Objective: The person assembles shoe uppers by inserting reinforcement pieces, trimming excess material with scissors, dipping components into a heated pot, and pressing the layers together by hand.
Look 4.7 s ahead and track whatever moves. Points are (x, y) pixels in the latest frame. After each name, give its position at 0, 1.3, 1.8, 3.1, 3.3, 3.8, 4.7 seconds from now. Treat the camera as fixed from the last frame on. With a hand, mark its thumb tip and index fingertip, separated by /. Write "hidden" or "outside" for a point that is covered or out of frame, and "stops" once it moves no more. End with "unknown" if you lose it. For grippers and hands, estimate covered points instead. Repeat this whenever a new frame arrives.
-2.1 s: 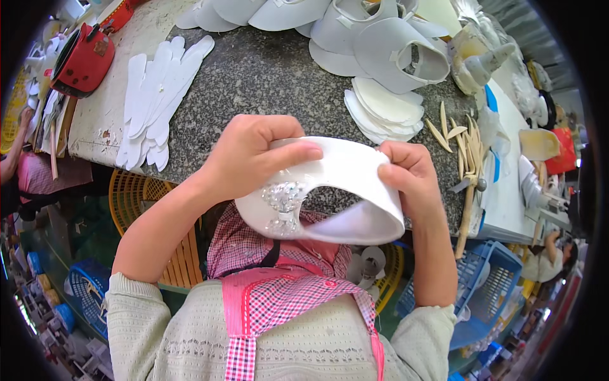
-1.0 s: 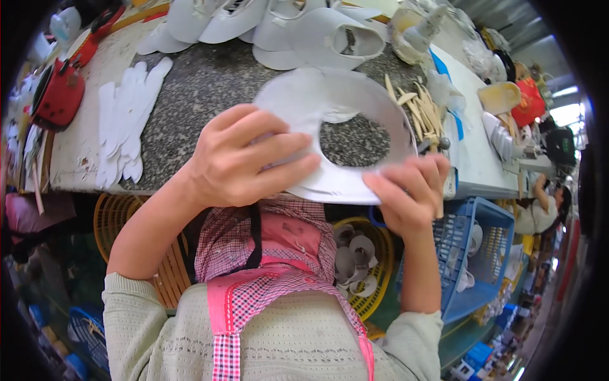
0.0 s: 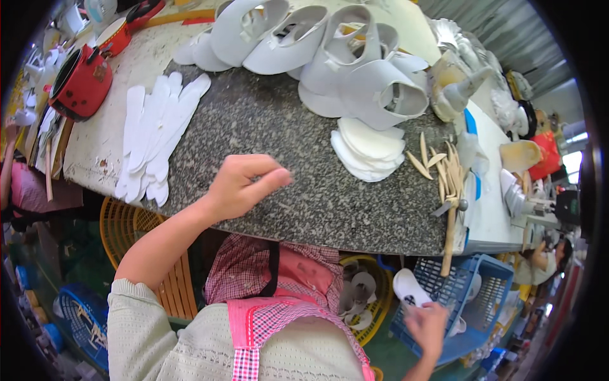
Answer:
white shoe upper with rhinestone bow: (383, 93) (427, 142) (286, 150) (269, 146) (269, 146) (253, 154) (256, 153)
white half-moon reinforcement piece: (371, 139) (371, 139) (371, 139) (361, 204) (302, 236) (258, 195) (259, 190)
left hand: (280, 175)/(282, 181) (364, 48)/(373, 36) (294, 191)/(287, 149) (337, 198)/(335, 167) (277, 240)/(273, 231) (238, 196)/(227, 172) (234, 190)/(233, 165)
right hand: (408, 323)/(417, 311) (383, 185)/(390, 176) (265, 184)/(271, 161) (395, 187)/(397, 191) (337, 232)/(338, 226) (289, 184)/(297, 175) (295, 178)/(319, 168)

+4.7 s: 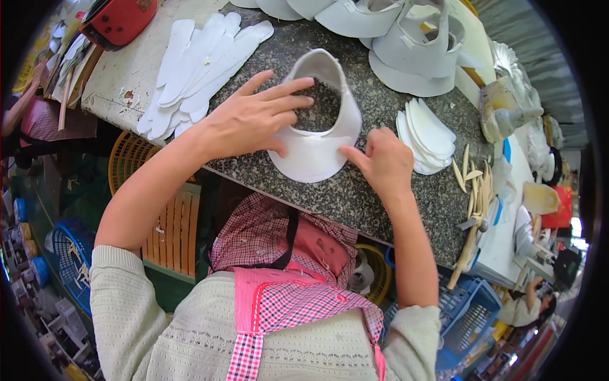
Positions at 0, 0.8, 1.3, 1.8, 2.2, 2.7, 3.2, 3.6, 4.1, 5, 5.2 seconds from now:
white shoe upper with rhinestone bow: (316, 116) (343, 220) (401, 163) (377, 147) (368, 151) (374, 165) (399, 122) (368, 136) (339, 132) (360, 142) (346, 134)
left hand: (279, 150)/(287, 123) (306, 196)/(364, 218) (350, 131)/(381, 98) (334, 128)/(355, 92) (373, 110)/(365, 48) (351, 96)/(344, 108) (372, 152)/(378, 129) (333, 66)/(334, 81) (308, 168)/(307, 153) (322, 170)/(322, 155) (248, 95)/(251, 70)
right hand: (344, 154)/(369, 151) (387, 184)/(371, 161) (411, 191)/(457, 186) (374, 169)/(372, 145) (415, 159)/(386, 143) (457, 209)/(411, 158) (394, 144)/(388, 125) (419, 175)/(405, 142) (334, 195)/(338, 177) (335, 198)/(342, 172) (344, 168)/(359, 141)

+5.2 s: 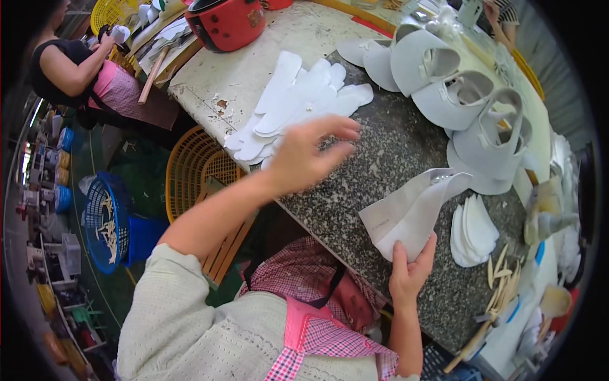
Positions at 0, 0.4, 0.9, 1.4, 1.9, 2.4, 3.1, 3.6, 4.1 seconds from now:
white shoe upper with rhinestone bow: (411, 214) (413, 201) (413, 201) (413, 201) (413, 201) (413, 201) (413, 201) (413, 201) (419, 190)
long white reinforcement strip: hidden (294, 96) (277, 33) outside (221, 8) outside outside (500, 229) (478, 261)
left hand: (343, 155)/(351, 133) (261, 130)/(267, 120) (243, 18)/(249, 22) outside (221, 11)/(218, 8) outside outside (399, 192)/(393, 161) (379, 215)/(382, 209)
right hand: (399, 243)/(419, 222) (338, 239)/(377, 206) (274, 171)/(282, 124) (282, 169)/(292, 128) (281, 171)/(289, 135) (282, 169)/(289, 132) (357, 99)/(417, 60) (493, 234)/(488, 217) (461, 253)/(468, 252)

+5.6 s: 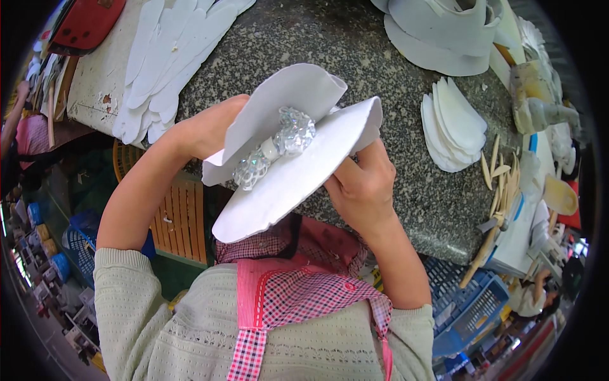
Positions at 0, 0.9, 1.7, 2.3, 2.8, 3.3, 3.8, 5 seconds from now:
white shoe upper with rhinestone bow: (290, 152) (332, 126) (328, 128) (352, 132) (328, 99) (331, 98) (342, 95) (288, 106)
left hand: (270, 137)/(286, 130) (272, 170)/(291, 151) (281, 174)/(314, 140) (289, 162)/(320, 127) (287, 160)/(308, 148) (284, 161)/(308, 150) (289, 161)/(313, 142) (264, 160)/(280, 134)
right hand: (324, 164)/(324, 151) (326, 162)/(325, 150) (369, 151)/(379, 132) (347, 140)/(357, 115) (339, 126)/(356, 119) (342, 114)/(361, 110) (374, 101)/(385, 100) (314, 120)/(320, 109)

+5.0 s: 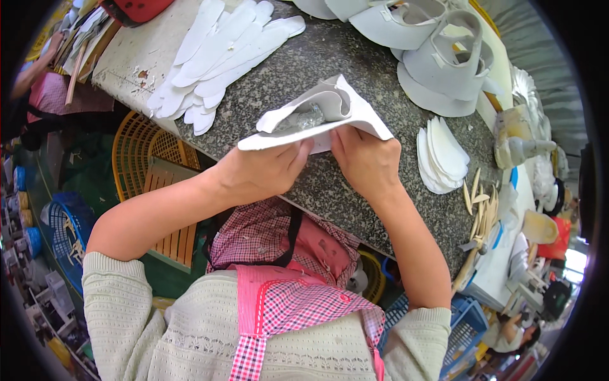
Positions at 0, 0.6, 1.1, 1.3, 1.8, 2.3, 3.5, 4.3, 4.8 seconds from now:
white shoe upper with rhinestone bow: (319, 116) (306, 122) (301, 116) (298, 113) (308, 110) (303, 121) (318, 127) stops
left hand: (287, 159)/(306, 139) (287, 169)/(290, 158) (283, 168)/(302, 148) (283, 171)/(301, 149) (274, 151)/(297, 145) (282, 168)/(301, 148) outside (364, 1)/(359, 3) outside
right hand: (333, 133)/(339, 126) (334, 156)/(332, 143) (336, 169)/(330, 145) (338, 167)/(333, 148) (483, 236)/(488, 229) (476, 237)/(479, 230) (382, 121)/(383, 108) (401, 159)/(407, 148) (415, 152)/(423, 139)

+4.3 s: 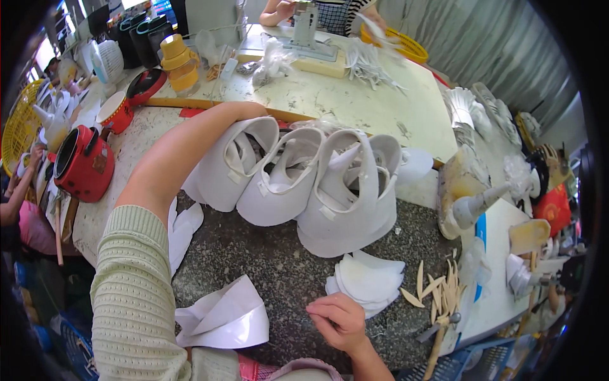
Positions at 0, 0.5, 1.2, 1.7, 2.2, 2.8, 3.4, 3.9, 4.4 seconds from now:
white shoe upper with rhinestone bow: (226, 316) (226, 316) (226, 316) (226, 316) (226, 316) (226, 316) (226, 316) (212, 305) (233, 292)
black-handled scissors: hidden (248, 57) outside (294, 376) (294, 379) (297, 377) (320, 376) (288, 327) (293, 317)
left hand: (267, 127)/(265, 130) (245, 62)/(240, 53) outside (277, 372)/(280, 365) (177, 317)/(207, 326) (286, 356)/(284, 362) (190, 367)/(185, 364) (217, 343)/(230, 337) (229, 288)/(238, 278)
right hand: (312, 315)/(311, 308) (314, 317)/(314, 309) (329, 362)/(327, 358) (293, 379)/(315, 377) outside outside outside/(329, 371) (301, 353)/(297, 324) (306, 342)/(302, 308)

